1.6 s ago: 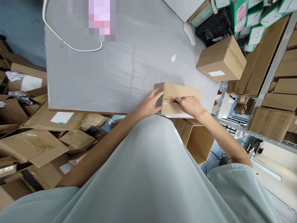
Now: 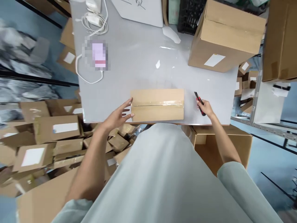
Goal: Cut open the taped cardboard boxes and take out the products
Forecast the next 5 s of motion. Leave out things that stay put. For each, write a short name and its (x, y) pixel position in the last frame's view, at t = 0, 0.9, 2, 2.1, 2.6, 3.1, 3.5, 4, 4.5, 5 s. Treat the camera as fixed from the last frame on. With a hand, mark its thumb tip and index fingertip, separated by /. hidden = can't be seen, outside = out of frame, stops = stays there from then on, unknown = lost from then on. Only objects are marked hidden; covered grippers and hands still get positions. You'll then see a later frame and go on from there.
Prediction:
small taped cardboard box: (157, 105) (157, 109) (138, 110) (138, 110) (141, 111) (145, 110) (150, 109) (156, 107) (149, 107) (149, 106)
red and black utility knife: (200, 103) (177, 107) (133, 123) (132, 122) (131, 124) (133, 132) (188, 115) (182, 110) (178, 114) (178, 118)
left hand: (135, 114)/(130, 99) (145, 110)/(147, 101) (123, 102)/(128, 95) (123, 102)/(128, 95) (124, 102)/(129, 95) (124, 99)/(129, 92) (125, 98)/(125, 90) (154, 104)/(150, 91) (170, 108)/(172, 100) (170, 105)/(172, 99)
right hand: (196, 100)/(196, 103) (167, 109)/(174, 109) (127, 128)/(137, 117) (126, 128)/(138, 118) (127, 134)/(137, 128) (136, 144)/(140, 133) (185, 121)/(187, 119) (182, 114)/(180, 106) (179, 118)/(180, 109) (181, 126)/(181, 119)

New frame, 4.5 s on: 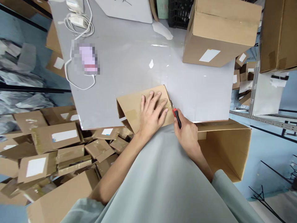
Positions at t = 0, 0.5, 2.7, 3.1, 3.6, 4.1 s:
small taped cardboard box: (145, 110) (145, 110) (141, 103) (142, 101) (141, 97) (146, 98)
red and black utility knife: (176, 115) (176, 120) hidden (188, 114) stops
left hand: (167, 109)/(168, 101) (166, 107)/(169, 100) (114, 103)/(114, 102) (109, 105)/(109, 106) (113, 102)/(112, 99) unknown
right hand: (177, 120)/(177, 109) (179, 127)/(179, 120) (173, 100)/(172, 93) (167, 95)/(168, 86) (167, 73)/(174, 83) (172, 70)/(178, 79)

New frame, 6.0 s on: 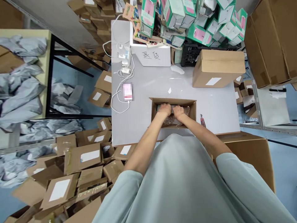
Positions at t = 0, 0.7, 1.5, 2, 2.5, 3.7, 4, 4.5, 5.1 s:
green and pink product box: (172, 111) (171, 111) (171, 127) (166, 130) (160, 141) (149, 118) (153, 118) (151, 115) (161, 120)
left hand: (169, 112)/(168, 108) (168, 116)/(165, 106) (158, 122)/(165, 106) (171, 136)/(168, 118) (159, 120)/(148, 103) (159, 111)/(141, 92) (163, 120)/(153, 100) (168, 122)/(155, 105) (164, 135)/(162, 120)
right hand: (171, 115)/(172, 110) (175, 112)/(172, 106) (180, 133)/(179, 119) (180, 131)/(189, 112) (181, 142)/(195, 125) (168, 131)/(178, 112) (169, 130)/(181, 109) (169, 124)/(177, 106) (171, 118)/(179, 94)

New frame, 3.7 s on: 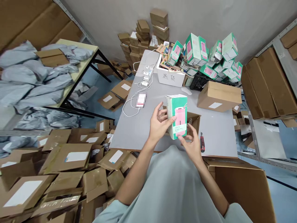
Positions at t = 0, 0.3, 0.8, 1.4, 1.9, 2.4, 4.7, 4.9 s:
green and pink product box: (177, 116) (181, 117) (178, 115) (182, 120) (185, 117) (184, 119) (167, 139) (176, 133)
left hand: (176, 117)/(163, 102) (178, 125)/(171, 109) (179, 128)/(169, 114) (175, 138)/(172, 127) (181, 136)/(172, 124) (179, 136)/(175, 127) (174, 125)/(173, 122) (178, 117)/(178, 119)
right hand: (177, 136)/(186, 123) (180, 135)/(190, 121) (180, 130)/(187, 118) (184, 124)/(190, 109) (182, 123)/(195, 109) (183, 126)/(189, 109) (172, 152)/(165, 155) (179, 148)/(181, 142)

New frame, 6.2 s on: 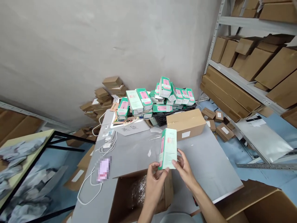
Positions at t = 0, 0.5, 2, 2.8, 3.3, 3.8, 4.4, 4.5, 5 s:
small taped cardboard box: (142, 195) (142, 195) (142, 195) (124, 214) hidden hidden outside stops
green and pink product box: (168, 149) (167, 152) hidden (126, 105) stops
right hand: (174, 160)/(176, 149) (170, 165)/(173, 153) (152, 200)/(160, 189) (166, 194)/(166, 190) outside unknown

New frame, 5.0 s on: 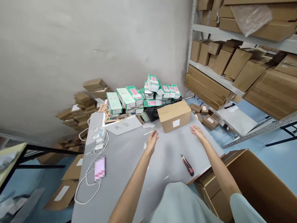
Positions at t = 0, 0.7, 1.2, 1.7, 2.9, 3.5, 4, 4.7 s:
larger taped cardboard box: (174, 116) (170, 125) (151, 176) (153, 166) (151, 166) (153, 161) (152, 163) (154, 166)
left hand: (158, 132)/(156, 130) (159, 137)/(154, 131) (116, 192)/(111, 185) (120, 179)/(120, 170) (112, 192)/(115, 187) (129, 192)/(131, 189) (118, 196)/(122, 187) (127, 203)/(130, 197)
right hand: (190, 125)/(189, 127) (187, 117)/(186, 117) (169, 157)/(166, 154) (159, 145)/(158, 146) (159, 158)/(162, 152) (166, 166)/(167, 166) (164, 163)/(166, 157) (169, 172)/(170, 168)

